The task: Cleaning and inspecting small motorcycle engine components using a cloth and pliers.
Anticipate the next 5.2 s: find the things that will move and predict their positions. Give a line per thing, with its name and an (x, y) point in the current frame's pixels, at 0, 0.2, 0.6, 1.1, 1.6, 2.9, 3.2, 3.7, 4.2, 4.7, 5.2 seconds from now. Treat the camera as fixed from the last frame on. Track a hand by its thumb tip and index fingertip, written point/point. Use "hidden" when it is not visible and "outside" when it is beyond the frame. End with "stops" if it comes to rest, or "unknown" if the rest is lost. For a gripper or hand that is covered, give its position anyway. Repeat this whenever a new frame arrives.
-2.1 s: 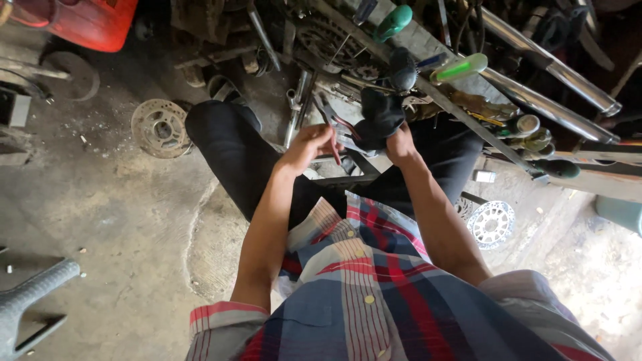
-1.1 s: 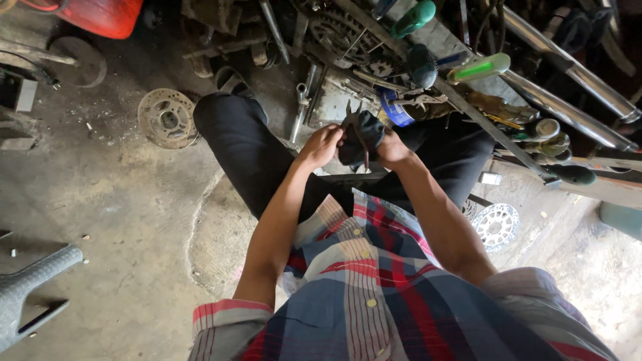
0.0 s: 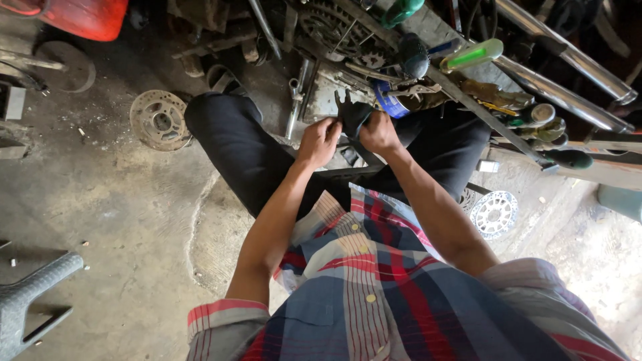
red-handled pliers: (344, 109) (345, 108) (339, 110) (343, 102) (329, 96) (317, 109) (325, 108) (328, 109) (322, 113) (316, 116) (310, 120)
dark cloth: (355, 119) (357, 117) (351, 123) (349, 133) (348, 136) (334, 129) (340, 138) (335, 135) (335, 125) (336, 135) (338, 142)
left hand: (340, 124)/(339, 124) (344, 126)/(342, 131) (336, 118)/(335, 118) (330, 114)/(334, 114) (318, 105)/(327, 112) (308, 108)/(327, 105) (323, 110)/(323, 107) (330, 114)/(327, 109) (326, 111)/(321, 112) (325, 114)/(327, 114) (295, 106)/(299, 101)
right hand: (360, 126)/(359, 119) (358, 127)/(367, 126) (358, 125)/(356, 127) (360, 112)/(350, 124) (355, 126)/(344, 124) (340, 128)/(334, 126) (349, 136)/(341, 134) (339, 143)/(331, 135) (325, 136)/(336, 132) (337, 137)/(344, 138) (344, 137)/(340, 138)

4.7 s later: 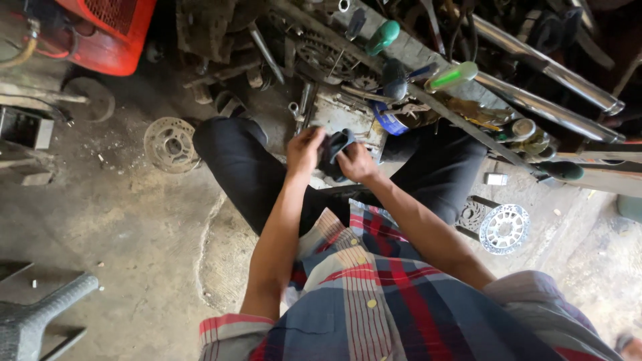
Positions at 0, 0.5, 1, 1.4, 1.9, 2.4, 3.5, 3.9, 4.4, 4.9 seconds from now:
red-handled pliers: (315, 135) (309, 139) (327, 147) (337, 144) (323, 129) (309, 125) (345, 157) (350, 174) (354, 170) (343, 170)
dark cloth: (335, 152) (336, 159) (342, 159) (336, 174) (339, 151) (334, 154) (349, 133) (349, 139) (340, 146) (338, 149)
left hand: (323, 132)/(325, 133) (294, 127)/(298, 121) (309, 133)/(315, 130) (324, 137)/(330, 133) (327, 134)/(336, 137) (320, 131)/(329, 125) (352, 168)/(352, 162) (342, 162)/(344, 177) (352, 172)/(354, 182) (350, 181)/(350, 190)
right hand: (336, 154)/(342, 155) (342, 154)/(339, 155) (353, 153)/(348, 155) (345, 165)/(335, 148) (341, 155)/(338, 154) (338, 159)/(334, 155) (350, 132)/(352, 135) (351, 129)/(351, 135) (356, 137)/(348, 139) (345, 134)/(340, 143)

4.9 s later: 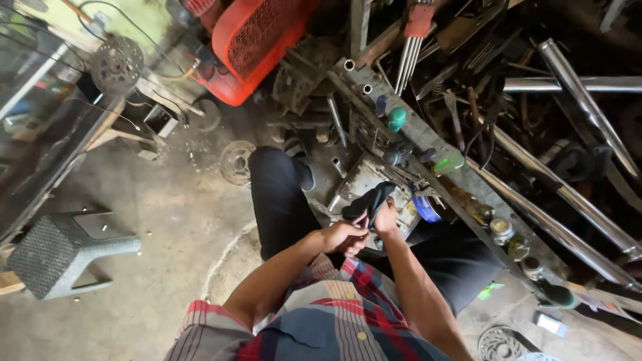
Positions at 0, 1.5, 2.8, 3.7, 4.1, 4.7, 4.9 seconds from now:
red-handled pliers: (363, 217) (348, 210) (346, 213) (343, 212) (350, 209) (364, 212) (355, 210)
dark cloth: (369, 203) (358, 203) (355, 206) (356, 211) (360, 203) (375, 199) (365, 200)
left hand: (366, 229)/(363, 236) (347, 223)/(349, 219) (353, 221)/(342, 213) (344, 216)/(345, 217) (351, 216)/(350, 218) (360, 219)/(360, 221) (354, 216)/(355, 219)
right hand: (380, 192)/(373, 199) (361, 205)/(355, 213) (362, 195)/(355, 202) (356, 203)/(349, 205) (366, 199)/(356, 200) (384, 192)/(373, 190) (375, 193)/(365, 192)

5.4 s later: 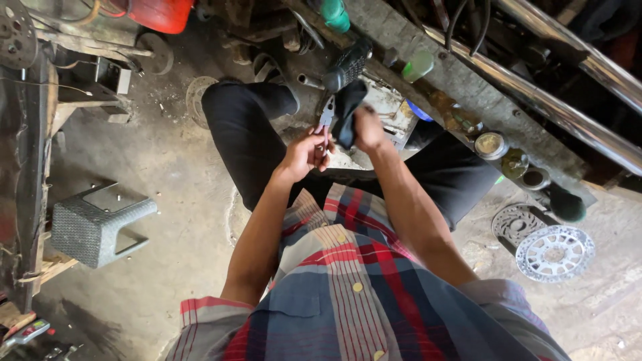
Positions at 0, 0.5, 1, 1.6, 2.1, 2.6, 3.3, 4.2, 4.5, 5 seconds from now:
red-handled pliers: (325, 122) (324, 130) (327, 126) (326, 127) (318, 120) (325, 130) (327, 118) (331, 144) (328, 139) (324, 128)
dark cloth: (347, 111) (336, 120) (337, 125) (338, 121) (336, 120) (337, 120) (341, 129) (367, 134) (363, 131) (371, 120)
left hand: (320, 136)/(327, 138) (319, 135)/(326, 141) (311, 140)/(329, 144) (327, 142)/(329, 137) (328, 147)/(327, 143) (328, 149)/(337, 145) (329, 142)/(325, 139) (331, 154)/(322, 137) (327, 155)/(316, 134) (324, 148)/(308, 127)
right hand: (353, 103)/(346, 103) (335, 121)/(325, 130) (336, 125)/(325, 130) (332, 122)/(326, 124) (328, 123)/(324, 127) (337, 114)/(331, 122) (345, 114)/(331, 121) (373, 137)/(375, 120) (367, 116)/(371, 118) (377, 118)/(378, 108)

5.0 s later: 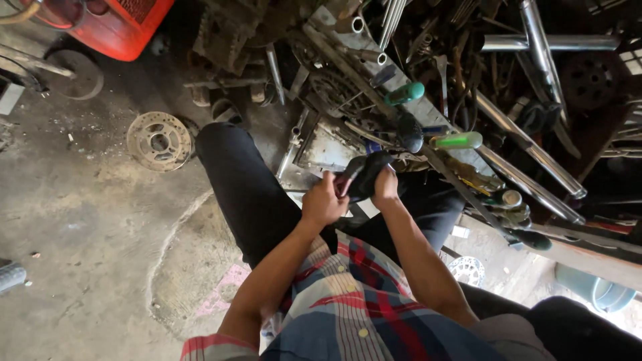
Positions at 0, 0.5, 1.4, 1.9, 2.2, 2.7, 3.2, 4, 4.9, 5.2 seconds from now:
red-handled pliers: (347, 179) (337, 170) (340, 161) (349, 184) (354, 197) (356, 196) (362, 195) (353, 196) (351, 198) (346, 191)
dark cloth: (366, 175) (361, 171) (365, 161) (341, 176) (349, 176) (363, 172) stops
left hand: (345, 197)/(331, 177) (337, 185)/(322, 171) (340, 181)/(323, 167) (348, 200)/(332, 177) (357, 204)/(340, 186) (363, 206)/(365, 202) (361, 210)/(361, 194) (358, 201)/(346, 200) (361, 210)/(363, 207) (358, 194)/(357, 202)
right hand: (372, 174)/(372, 166) (362, 177)/(360, 168) (387, 159)/(365, 146) (362, 165)/(352, 164) (371, 159)/(361, 167) (389, 151)/(375, 149) (389, 148)/(379, 143) (365, 163)/(364, 159) (372, 151)/(361, 153) (372, 157)/(374, 144)

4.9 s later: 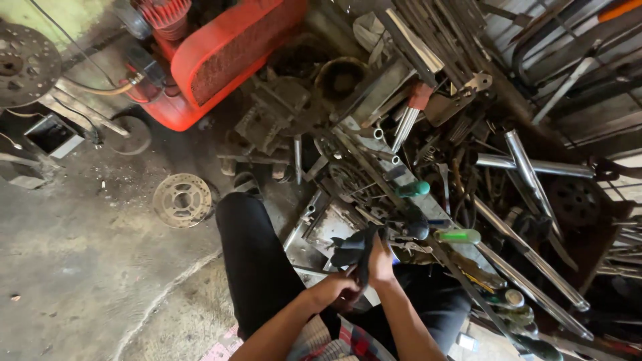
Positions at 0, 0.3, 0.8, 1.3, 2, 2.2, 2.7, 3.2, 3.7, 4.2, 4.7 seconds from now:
red-handled pliers: (350, 275) (346, 266) (353, 245) (342, 224) (348, 230) (353, 232) (325, 211) (336, 219) (308, 199) (296, 208) (314, 212)
dark cloth: (358, 251) (361, 249) (358, 247) (376, 232) (345, 256) (343, 260) (340, 252) (338, 246) (333, 253) (353, 243) (329, 251)
left hand: (358, 289)/(361, 286) (357, 272)/(355, 280) (343, 247)/(341, 252) (325, 230)/(322, 245) (334, 236)/(332, 244) (337, 238)/(338, 241) (311, 221)/(318, 236) (322, 226)/(320, 234) (296, 211)/(306, 218) (282, 217)/(290, 227) (306, 221)/(302, 229)
right hand: (376, 233)/(366, 233) (375, 239)/(378, 227) (383, 241)/(364, 234) (404, 244)/(384, 224) (370, 229)/(348, 227) (368, 232)/(346, 228) (361, 237)/(340, 232) (367, 222)/(338, 223) (359, 230)/(339, 240) (386, 236)/(362, 224) (338, 243)/(335, 237)

